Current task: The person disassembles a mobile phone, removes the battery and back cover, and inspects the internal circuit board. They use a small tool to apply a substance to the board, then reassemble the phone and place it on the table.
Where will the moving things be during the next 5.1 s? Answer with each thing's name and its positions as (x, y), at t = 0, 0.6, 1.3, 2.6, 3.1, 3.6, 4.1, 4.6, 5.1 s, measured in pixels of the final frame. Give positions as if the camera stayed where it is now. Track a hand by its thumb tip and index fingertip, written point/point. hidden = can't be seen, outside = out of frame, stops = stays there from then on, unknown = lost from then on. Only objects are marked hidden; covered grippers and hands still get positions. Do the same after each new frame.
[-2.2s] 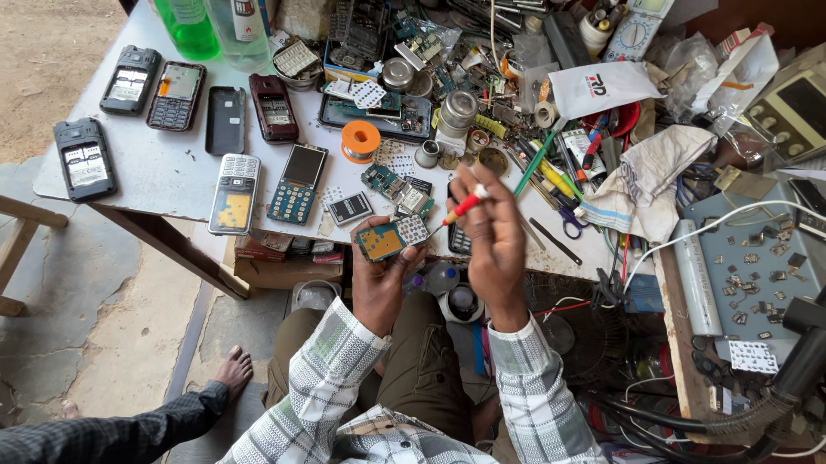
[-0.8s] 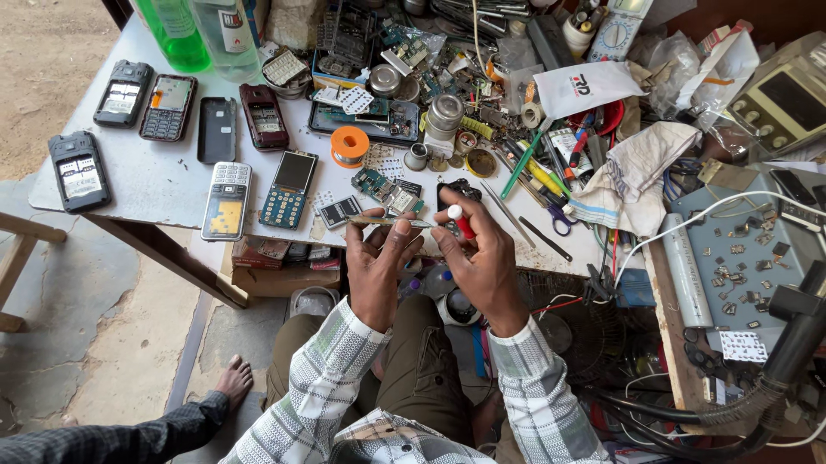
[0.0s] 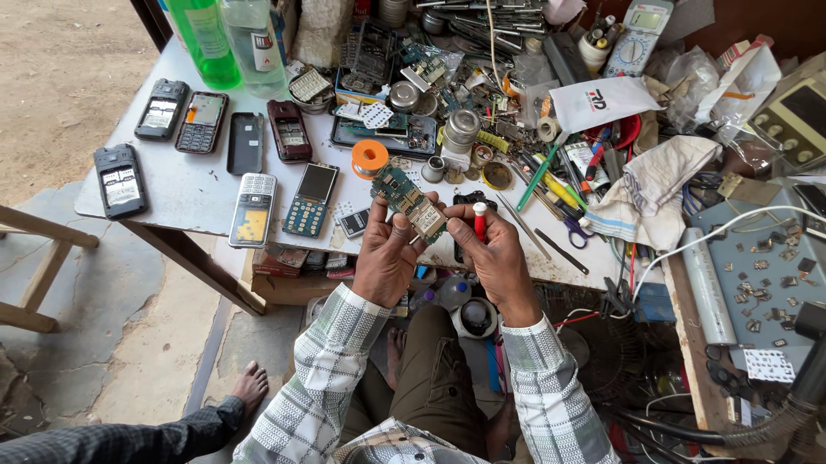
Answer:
green circuit board with yellow patch: (409, 204) (415, 200) (422, 205) (424, 209) (424, 218) (414, 238) (415, 238) (415, 237) (419, 228)
small red glue tube: (480, 222) (474, 219) (475, 226) (487, 233) (495, 231) (477, 235) (469, 232) (456, 238) (472, 226)
left hand: (401, 214)/(402, 189) (415, 212)/(416, 182) (427, 224)/(421, 187) (416, 220)/(429, 189) (426, 231)/(423, 223) (424, 253)/(412, 235) (425, 251)/(414, 233) (425, 251)/(415, 232) (431, 244)/(417, 225)
right hand: (453, 223)/(446, 218) (430, 231)/(447, 212) (437, 237)/(456, 210) (440, 250)/(460, 219) (468, 234)/(468, 222) (462, 244)/(506, 208) (452, 242)/(484, 210) (445, 253)/(468, 220) (464, 223)/(487, 200)

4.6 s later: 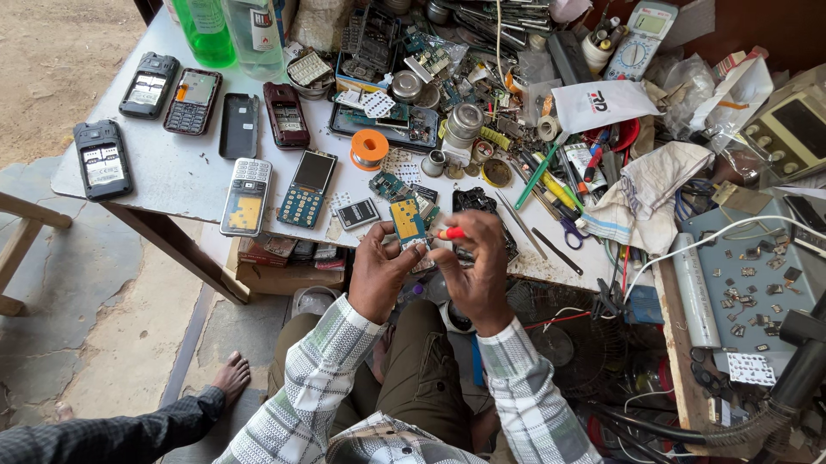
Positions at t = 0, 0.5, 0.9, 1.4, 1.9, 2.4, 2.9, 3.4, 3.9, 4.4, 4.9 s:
green circuit board with yellow patch: (410, 231) (415, 222) (420, 216) (420, 215) (421, 216) (426, 211) (429, 214) (439, 217) (466, 215) (471, 253) (464, 254)
small red glue tube: (454, 233) (471, 222) (469, 215) (472, 203) (490, 206) (463, 219) (471, 214) (543, 224) (549, 228) stops
left hand: (420, 246)/(410, 226) (426, 239)/(413, 219) (431, 234)/(418, 213) (432, 231)/(418, 212) (431, 232)/(418, 212) (434, 234)/(424, 213) (429, 226)/(426, 212) (431, 220)/(438, 216) (420, 219)/(436, 209) (425, 232)/(443, 226) (419, 227)/(439, 222)
right hand: (441, 248)/(466, 216) (462, 219)/(486, 196) (465, 211)/(482, 192) (467, 216)/(494, 181) (482, 215)/(503, 181) (443, 224)/(467, 174) (461, 217)/(482, 173) (550, 235)/(559, 214) (475, 243)/(472, 244) (492, 282)/(515, 253) (484, 290)/(534, 255)

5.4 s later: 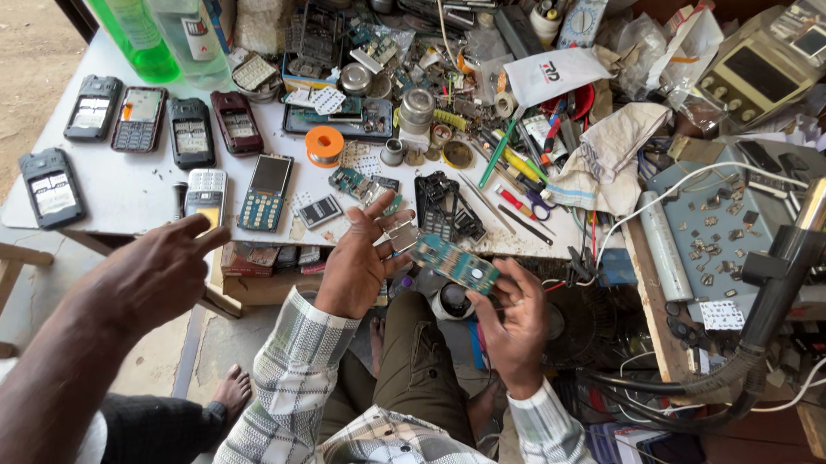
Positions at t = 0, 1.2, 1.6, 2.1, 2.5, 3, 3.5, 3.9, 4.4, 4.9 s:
black phone inner frame: (454, 206) (454, 206) (454, 206) (454, 206) (454, 206) (454, 206) (454, 206) (454, 206) (463, 206) (461, 288)
small silvery phone part: (401, 237) (434, 345) (451, 360) (489, 400) hidden hidden hidden hidden hidden hidden
left hand: (352, 211)/(392, 197) (429, 351)/(436, 323) (444, 366)/(450, 339) (474, 408)/(491, 387) (446, 369)/(454, 339) (387, 327)/(411, 315) (369, 324)/(372, 330) (386, 311)/(381, 281) (421, 293)/(415, 259) (453, 272)/(456, 253)
right hand: (475, 297)/(511, 259) (482, 424)/(480, 420) (485, 428)/(484, 420) (484, 415)/(486, 401) (471, 407)/(474, 399) (491, 402)/(503, 391) (447, 242)/(493, 186) (466, 232)/(495, 196) (464, 235)/(492, 184) (481, 318)/(489, 274)

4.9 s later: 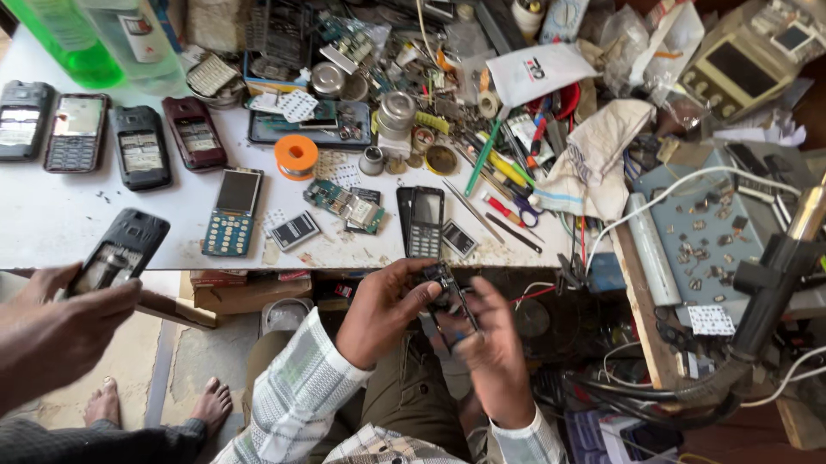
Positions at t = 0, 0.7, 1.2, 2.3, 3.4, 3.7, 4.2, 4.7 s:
black phone inner frame: (450, 304) (493, 321) (498, 335) (390, 343) (377, 340) (388, 353) (367, 338) (374, 327)
black phone front housing with keypad: (425, 224) (431, 240) (436, 252) (388, 340) (376, 338) (389, 349) (369, 338) (376, 326)
left hand: (441, 285)/(442, 263) (436, 219)/(417, 160) (448, 266)/(433, 206) (371, 349)/(384, 306) (375, 356)/(373, 318) (386, 358)/(390, 330) (344, 326)/(359, 315) (388, 361)/(366, 311)
right hand: (472, 333)/(477, 283) (519, 328)/(498, 311) (520, 340)/(499, 330) (393, 374)/(400, 334) (387, 380)/(389, 346) (401, 358)/(402, 337) (407, 363)/(403, 338) (410, 351)/(408, 340)

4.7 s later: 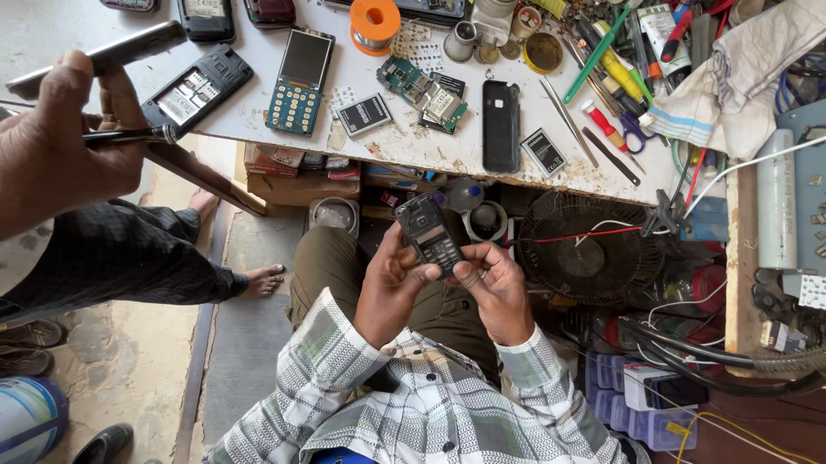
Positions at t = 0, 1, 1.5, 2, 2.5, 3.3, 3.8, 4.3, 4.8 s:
black phone inner frame: (430, 236) (431, 252) (444, 260) (441, 250) (439, 246) (464, 275) hidden hidden hidden
black phone front housing with keypad: (430, 236) (431, 251) (444, 258) (441, 250) (439, 246) (464, 275) hidden hidden hidden
left hand: (439, 272)/(422, 218) (403, 243)/(407, 235) (433, 258)/(430, 245) (434, 261)/(419, 199) (428, 256)/(391, 175) (454, 295)/(446, 296) (464, 292)/(483, 263) (463, 297)/(477, 258) (409, 268)/(456, 234)
right hand: (460, 266)/(458, 255) (456, 271)/(467, 256) (450, 267)/(459, 252) (444, 285)/(454, 277) (480, 266)/(469, 246) (482, 308)/(486, 275) (481, 306)/(477, 286) (444, 303)/(438, 286) (476, 186)/(513, 137)

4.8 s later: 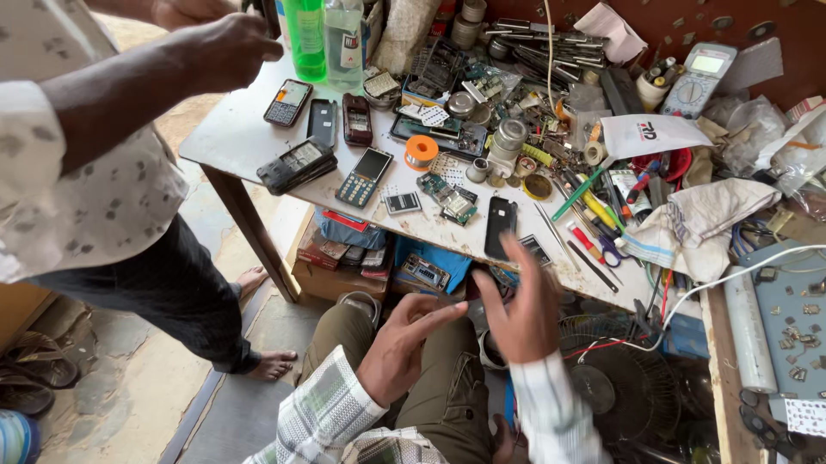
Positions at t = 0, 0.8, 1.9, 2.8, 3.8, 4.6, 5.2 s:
green circuit board with metal shield: (447, 197) (469, 208) (513, 298) (482, 290) (456, 277) (449, 273) (460, 284)
left hand: (416, 337)/(458, 304) (438, 259)/(430, 223) (499, 294)/(506, 269) (471, 284)/(477, 263) (441, 280)/(446, 244) (436, 279)/(441, 248) (439, 278)/(435, 238)
right hand: (482, 281)/(513, 246) (484, 257)/(527, 216) (503, 352)/(564, 339) (480, 343)/(525, 323) (465, 329)/(508, 299) (471, 324)/(488, 301) (503, 321)/(480, 309)

